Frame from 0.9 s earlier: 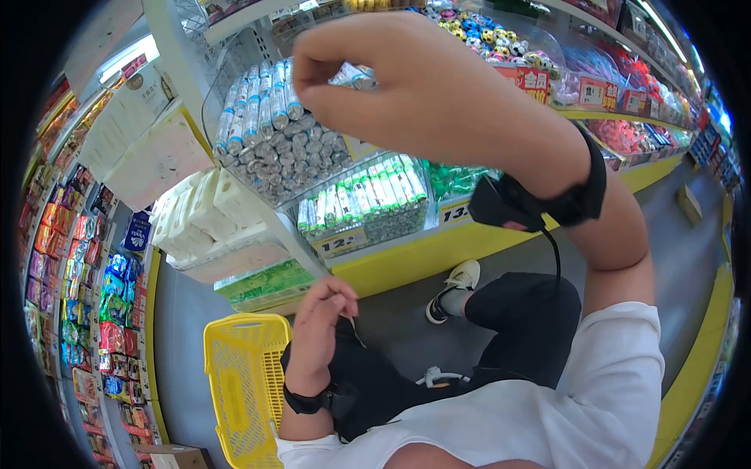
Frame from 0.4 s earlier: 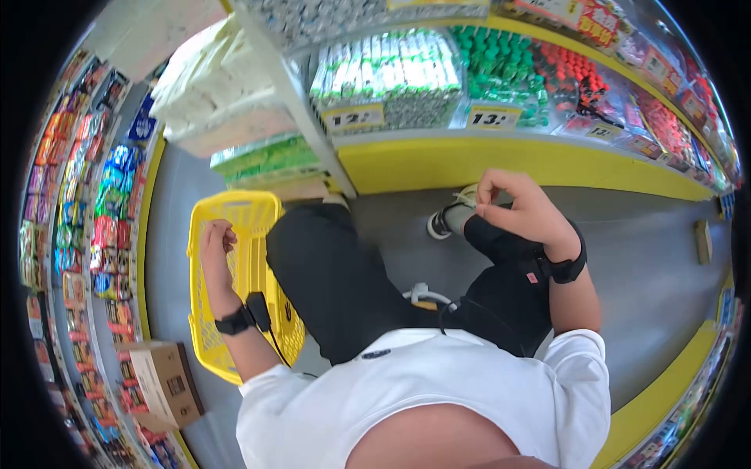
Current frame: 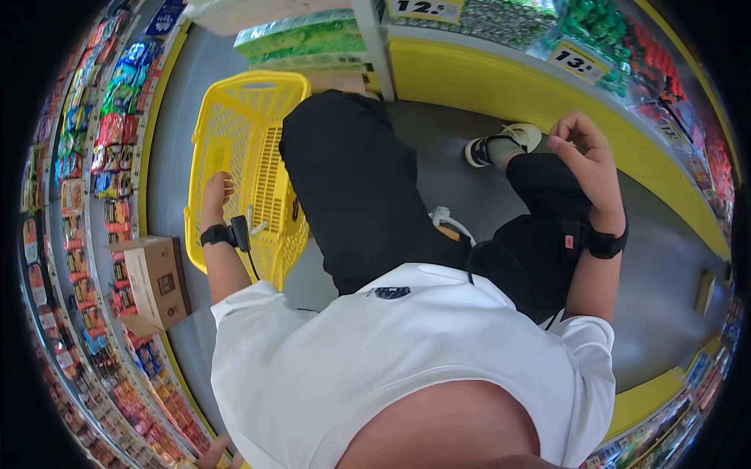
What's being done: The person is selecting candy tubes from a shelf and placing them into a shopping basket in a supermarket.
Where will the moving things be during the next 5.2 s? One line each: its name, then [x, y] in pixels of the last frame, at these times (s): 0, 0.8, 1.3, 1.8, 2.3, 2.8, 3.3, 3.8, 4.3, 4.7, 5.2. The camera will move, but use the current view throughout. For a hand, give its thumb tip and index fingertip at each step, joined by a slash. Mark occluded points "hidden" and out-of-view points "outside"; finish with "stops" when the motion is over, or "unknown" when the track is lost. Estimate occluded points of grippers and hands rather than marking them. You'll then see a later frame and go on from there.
white candy tube with blue ends: [259, 227] [250, 212] [259, 212] [234, 119] [428, 73] [467, 69] hidden hidden hidden hidden hidden
left hand: [226, 173]/[230, 176] [263, 233]/[262, 225] [260, 216]/[257, 213] [235, 121]/[235, 112] [419, 53]/[430, 48] [453, 41]/[467, 54] [436, 46]/[447, 60] [432, 43]/[440, 56] [428, 48]/[438, 62] [419, 45]/[430, 61] unknown
right hand: [553, 140]/[562, 141] [530, 127]/[537, 125] [535, 126]/[543, 124] [514, 124]/[520, 116] [466, 128]/[469, 65] [478, 111]/[480, 46] unknown

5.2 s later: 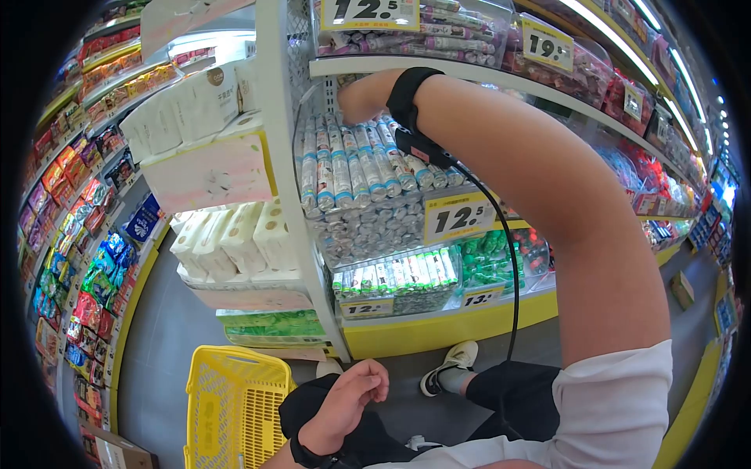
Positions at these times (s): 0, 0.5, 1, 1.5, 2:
right hand: [352, 118]/[362, 116] [353, 114]/[356, 114] [354, 117]/[350, 111] [450, 247]/[452, 219] [459, 396]/[465, 391]

